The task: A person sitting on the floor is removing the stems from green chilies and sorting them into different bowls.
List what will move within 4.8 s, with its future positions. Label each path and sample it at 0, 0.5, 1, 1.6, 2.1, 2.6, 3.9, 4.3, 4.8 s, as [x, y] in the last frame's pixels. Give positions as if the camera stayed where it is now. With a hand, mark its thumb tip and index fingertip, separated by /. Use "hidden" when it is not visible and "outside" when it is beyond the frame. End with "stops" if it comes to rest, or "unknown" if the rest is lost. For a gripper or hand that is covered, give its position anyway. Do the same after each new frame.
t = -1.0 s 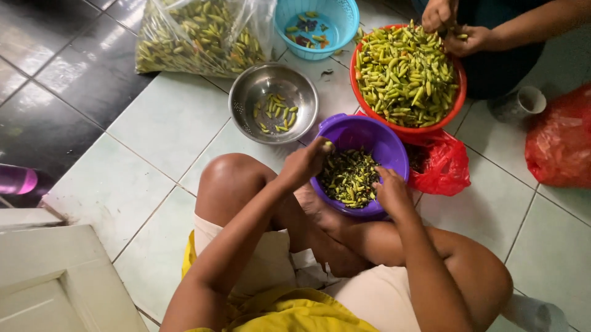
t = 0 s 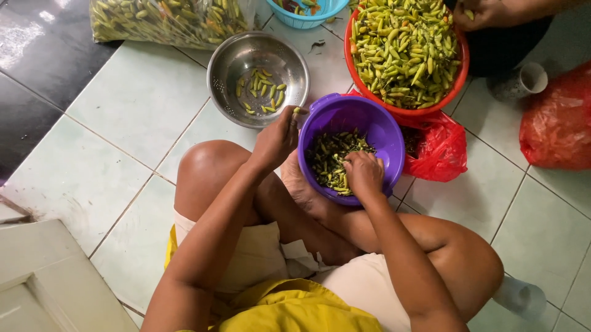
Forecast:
small green chili: [298, 111] [295, 109] [283, 100] hidden hidden hidden hidden hidden hidden
small green chili: hidden hidden hidden [362, 136] [349, 145] [330, 119] hidden hidden hidden
left hand: [297, 115]/[306, 108] [295, 115]/[303, 107] [285, 109]/[289, 96] [355, 147]/[360, 135] [349, 148]/[348, 144] [329, 119]/[330, 121] [345, 153]/[345, 147] [340, 160]/[339, 156] [333, 154]/[332, 152]
right hand: [344, 165]/[346, 161] [325, 171]/[324, 160] [358, 150]/[356, 144] [370, 137]/[372, 134] [356, 142]/[354, 144] [328, 151]/[324, 143] [354, 139]/[355, 136] [353, 141]/[350, 148] [368, 148]/[364, 140]

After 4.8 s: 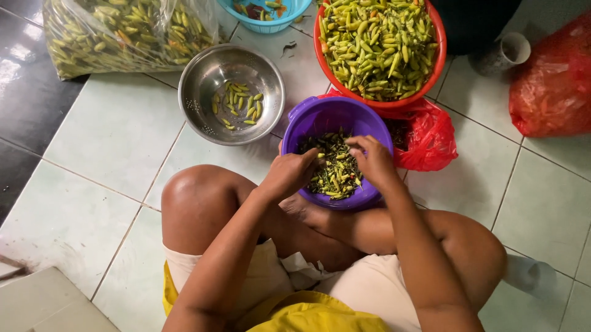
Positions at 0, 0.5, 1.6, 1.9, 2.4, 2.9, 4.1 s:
long yellow-green chili: hidden hidden [326, 162] [327, 159] [321, 164] [318, 164] [291, 128]
left hand: [316, 163]/[314, 161] [311, 163]/[307, 160] [316, 165]/[312, 163] [316, 168]/[313, 164] [313, 180]/[310, 173] [311, 172]/[308, 169] [290, 139]/[285, 141]
right hand: [352, 151]/[347, 142] [348, 152]/[348, 138] [336, 160]/[335, 157] [339, 158]/[338, 156] [329, 162]/[331, 163] [327, 161]/[329, 164] [318, 165]/[314, 156]

